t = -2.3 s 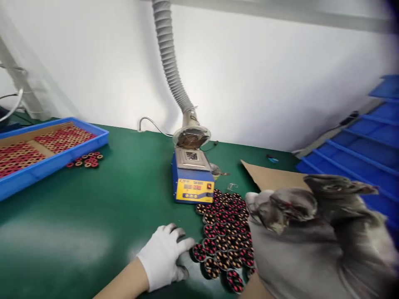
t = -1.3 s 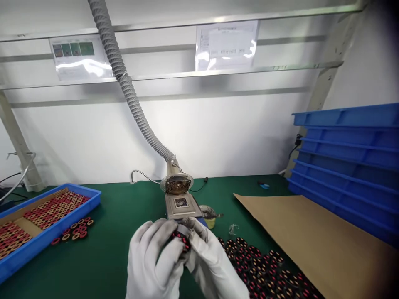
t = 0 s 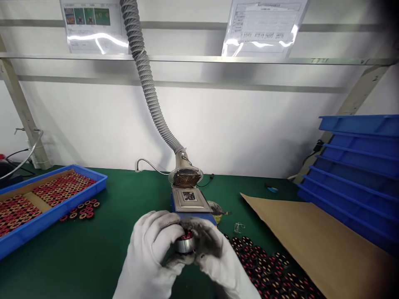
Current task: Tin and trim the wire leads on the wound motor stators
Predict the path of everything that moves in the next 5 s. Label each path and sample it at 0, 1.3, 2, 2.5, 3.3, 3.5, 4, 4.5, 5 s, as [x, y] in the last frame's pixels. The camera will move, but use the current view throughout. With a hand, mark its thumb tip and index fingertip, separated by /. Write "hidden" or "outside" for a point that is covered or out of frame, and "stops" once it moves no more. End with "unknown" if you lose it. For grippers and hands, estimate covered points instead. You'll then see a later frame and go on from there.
motor stator with red windings: [185, 241] [176, 242] [177, 246] [174, 242] [182, 245] [179, 246] [182, 245] [185, 236] [183, 241]
left hand: [181, 247]/[185, 233] [175, 242]/[180, 230] [167, 238]/[175, 239] [159, 234]/[164, 231] [177, 250]/[178, 238] [154, 231]/[157, 230] [151, 233]/[153, 227] [153, 236]/[159, 232] [163, 230]/[162, 218]
right hand: [191, 257]/[189, 227] [182, 240]/[174, 225] [180, 243]/[172, 230] [178, 244]/[176, 230] [188, 236]/[173, 231] [188, 239]/[176, 232] [193, 247]/[179, 228] [177, 247]/[188, 227] [177, 250]/[188, 245]

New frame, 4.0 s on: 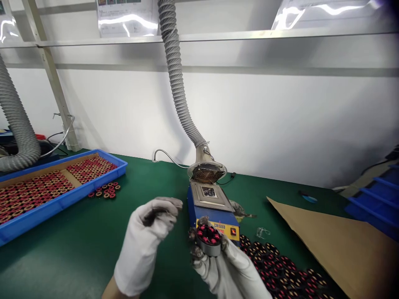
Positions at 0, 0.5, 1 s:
motor stator with red windings: [209, 239] [211, 230] [210, 235]
left hand: [177, 222]/[181, 216] [181, 225]/[188, 222] [191, 220]/[189, 209]
right hand: [224, 244]/[206, 222] [203, 239]/[216, 222] [202, 243]/[219, 241]

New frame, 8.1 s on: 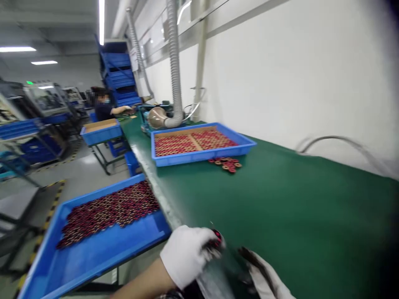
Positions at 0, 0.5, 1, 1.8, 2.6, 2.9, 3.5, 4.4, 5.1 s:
motor stator with red windings: [215, 243] [113, 232] hidden hidden hidden hidden hidden hidden hidden
left hand: [206, 249]/[213, 243] [119, 231]/[116, 229] outside unknown

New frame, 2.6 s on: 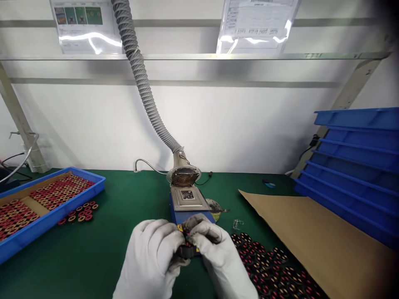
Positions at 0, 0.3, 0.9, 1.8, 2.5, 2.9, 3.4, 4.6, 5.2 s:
motor stator with red windings: [187, 246] [184, 239] [181, 239] [175, 242] [179, 239] [172, 249] [171, 250] [174, 237] [178, 243]
left hand: [174, 247]/[184, 238] [173, 245]/[177, 233] [171, 246]/[171, 226] [169, 242]/[173, 241] [163, 245]/[165, 223] [165, 239]/[167, 239] [155, 245]/[162, 243] [155, 239]/[162, 246] [151, 229]/[150, 221]
right hand: [192, 234]/[196, 237] [191, 238]/[190, 221] [193, 237]/[181, 225] [175, 246]/[171, 231] [191, 234]/[178, 229] [186, 240]/[172, 234] [186, 247]/[176, 230] [178, 244]/[183, 225] [176, 250]/[186, 250]

